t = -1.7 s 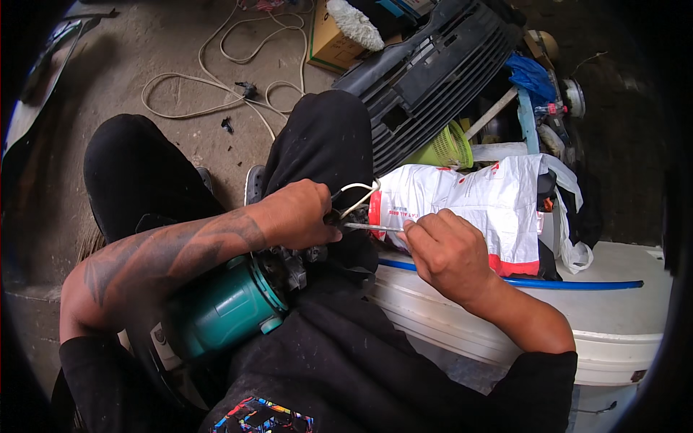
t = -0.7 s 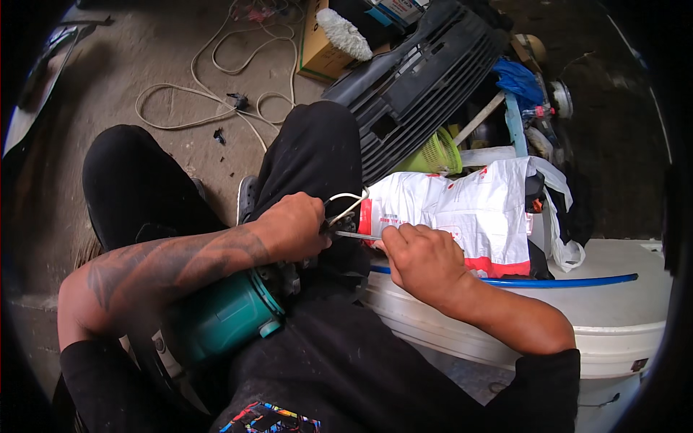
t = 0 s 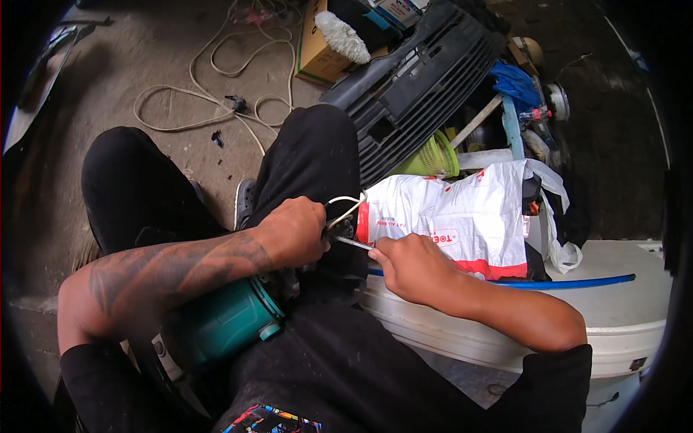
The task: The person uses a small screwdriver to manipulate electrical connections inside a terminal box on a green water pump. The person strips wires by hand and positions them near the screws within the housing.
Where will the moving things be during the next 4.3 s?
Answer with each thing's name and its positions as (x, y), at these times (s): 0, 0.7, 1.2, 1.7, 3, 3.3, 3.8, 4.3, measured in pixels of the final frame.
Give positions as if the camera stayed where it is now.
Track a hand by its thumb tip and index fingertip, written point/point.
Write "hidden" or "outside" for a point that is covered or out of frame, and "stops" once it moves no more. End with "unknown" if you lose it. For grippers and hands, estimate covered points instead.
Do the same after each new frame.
small metal screwdriver: (366, 247) (426, 146) (338, 239) (334, 235) (392, 234) (389, 227) (347, 197) (331, 178)
green electric motor tool: (225, 318) (236, 313) (247, 294) (249, 289) (264, 286) stops
white power cord: (355, 200) (355, 200) (355, 200) (355, 200) (366, 227) (364, 220) (352, 208) (342, 198)
strip of black electrical tape: hidden (329, 207) (329, 207) (329, 207) (342, 220) (342, 214) (332, 204) hidden
left hand: (326, 247)/(306, 235) (323, 267)/(298, 245) (276, 205)/(276, 192) (293, 244)/(288, 219) (333, 231)/(334, 223) (335, 222)/(332, 215) (330, 209)/(331, 203) (306, 203)/(318, 186)
right hand: (376, 255)/(391, 259) (414, 172)/(419, 177) (321, 266)/(321, 255) (314, 258)/(316, 239) (371, 257)/(356, 254) (369, 248)/(350, 249) (343, 211)/(342, 199) (333, 192)/(333, 202)

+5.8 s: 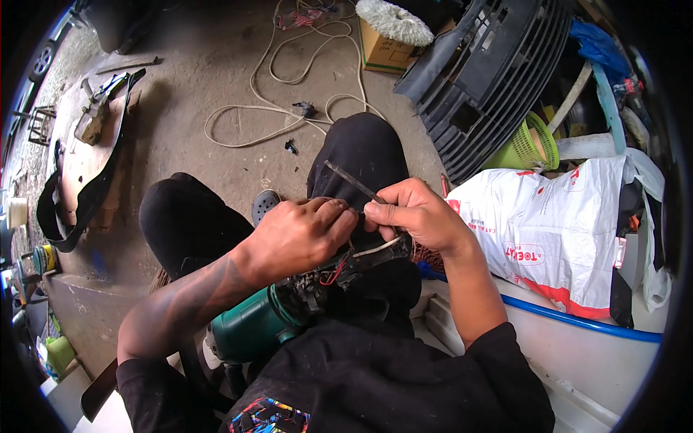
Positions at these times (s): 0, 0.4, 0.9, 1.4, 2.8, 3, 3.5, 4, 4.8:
small metal screwdriver: (363, 188) (372, 189) (371, 180) (366, 182) (316, 178) (335, 183) (362, 182) (370, 186) (382, 254)
white power cord: (390, 220) (392, 223) (394, 224) (393, 224) (360, 208) (380, 231) (395, 238) stops
left hand: (341, 234)/(344, 215) (348, 225)/(345, 212) (340, 217)/(344, 201) (339, 234)/(349, 213) (313, 204)/(313, 200) (333, 207)/(335, 206) (347, 228)/(354, 217) (356, 219)/(348, 215) (362, 206)/(363, 218)
right hand: (367, 208)/(372, 231) (374, 211)/(374, 231) (374, 202)/(376, 227) (369, 205)/(373, 229) (321, 195)/(338, 206) (350, 209)/(357, 220) (366, 207)/(370, 226) (373, 210)/(374, 228) (398, 237)/(387, 230)

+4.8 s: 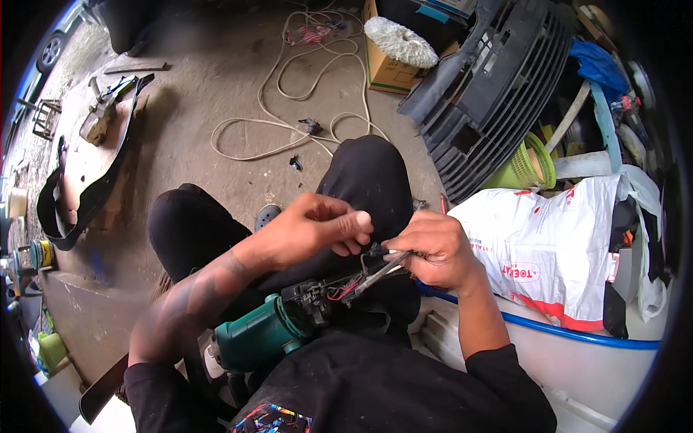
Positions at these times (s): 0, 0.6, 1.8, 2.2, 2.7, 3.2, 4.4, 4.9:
small metal screwdriver: (384, 271) (382, 298) (399, 256) (397, 228) (395, 223) (399, 270) (399, 226) (402, 234)
white power cord: (395, 255) (386, 278) (401, 268) (404, 262) (404, 265) (387, 253) (399, 257) (409, 245)
strip of black electrical tape: (375, 251) (372, 259) hidden hidden hidden (368, 237) hidden hidden
left hand: (367, 226)/(367, 237) (373, 238)/(364, 249) (368, 247)/(369, 225) (380, 275)/(384, 220) (356, 258)/(384, 250) (355, 215)/(349, 219) (379, 267)/(374, 227) (352, 246)/(360, 237)
right hand: (399, 256)/(390, 249) (402, 270)/(388, 266) (402, 255)/(399, 246) (391, 239)/(392, 240) (391, 234)/(391, 244) (389, 255)/(399, 257) (393, 236)/(396, 231) (388, 247)/(395, 250)

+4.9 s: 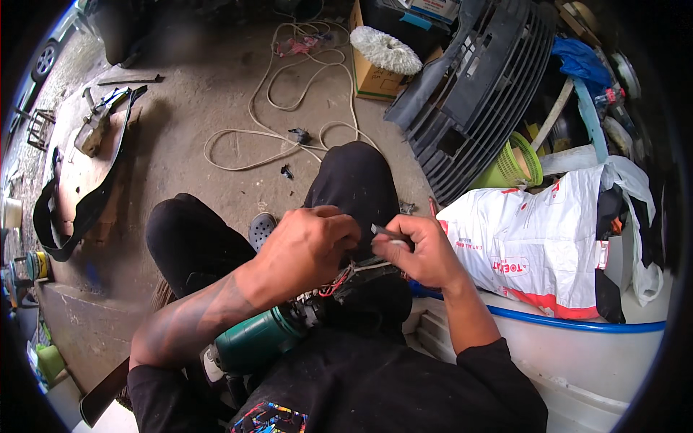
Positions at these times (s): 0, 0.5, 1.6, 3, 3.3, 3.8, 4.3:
small metal screwdriver: (392, 234) (406, 257) (391, 225) (399, 221) (398, 221) (393, 218) (380, 210)
white power cord: (398, 244) (384, 253) (395, 233) (387, 223) (389, 224) (383, 247) (378, 244)
strip of black electrical tape: hidden (366, 245) hidden (364, 231) hidden hidden hidden
left hand: (344, 246)/(351, 237) (314, 231)/(320, 226) (348, 242)/(351, 231) (359, 264)/(366, 215) (346, 246)/(364, 236) (348, 256)/(357, 237) (341, 249)/(363, 234)
right hand: (379, 246)/(386, 249) (384, 259)/(391, 254) (374, 234)/(381, 238) (374, 228)/(378, 226) (372, 226)/(377, 225) (366, 221)/(371, 224) (361, 217)/(364, 221)

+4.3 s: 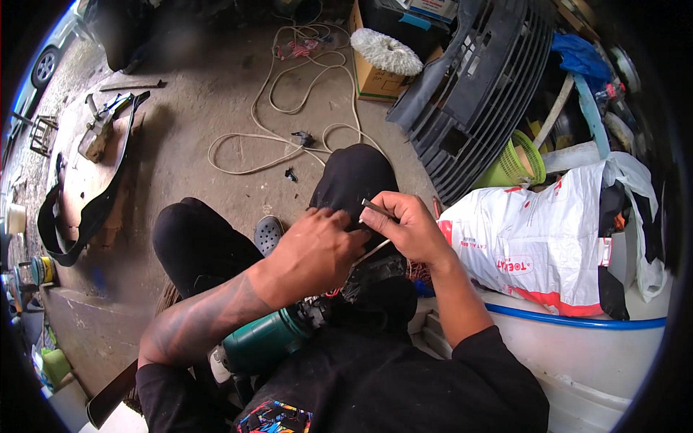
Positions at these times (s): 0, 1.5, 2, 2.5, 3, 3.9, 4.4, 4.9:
small metal screwdriver: (382, 211) (392, 208) (366, 199) (394, 235) (416, 217) (411, 244) (393, 215) (399, 212)
white power cord: (381, 245) (388, 223) (371, 254) (378, 258) (399, 231) (393, 250) stops
strip of black electrical tape: hidden hidden hidden hidden (370, 226) (376, 256) (372, 250) (369, 245)
left hand: (345, 250)/(366, 235) (354, 247)/(362, 209) (352, 242)/(355, 237) (335, 196)/(327, 200) (286, 155)/(288, 159) (374, 268)/(389, 226) (371, 256)/(361, 225) (365, 262)/(372, 223)
right hand: (364, 218)/(367, 222) (371, 226)/(372, 228) (359, 225)/(359, 232) (376, 242)/(378, 242) (385, 233)/(388, 232) (384, 252)/(388, 245) (373, 230)/(381, 238) (377, 231)/(379, 233)

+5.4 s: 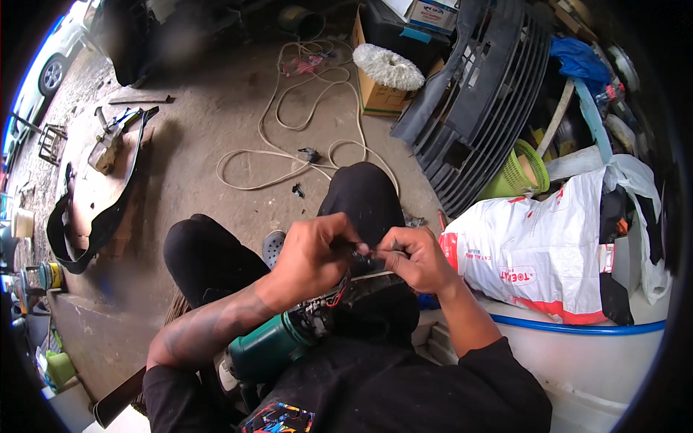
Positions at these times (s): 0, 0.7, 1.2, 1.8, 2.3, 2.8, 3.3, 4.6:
small metal screwdriver: (396, 250) (405, 284) (407, 289) (402, 256) (399, 231) stops
white power cord: (390, 253) (379, 259) (378, 262) (392, 253) (390, 238) stops
strip of black electrical tape: (368, 254) (338, 229) (327, 220) (246, 175) (275, 206) (277, 184) hidden hidden
left hand: (357, 254)/(353, 246) (313, 216)/(312, 210) (295, 202)/(297, 193) (238, 179)/(251, 166) (273, 211)/(253, 202) (262, 183)/(273, 178) (268, 170)/(267, 168) (347, 238)/(326, 226)
right hand: (377, 257)/(382, 261) (377, 265)/(381, 260) (377, 268)/(381, 263) (387, 259)/(388, 249) (384, 244)/(387, 242) (383, 238)/(384, 238) stops

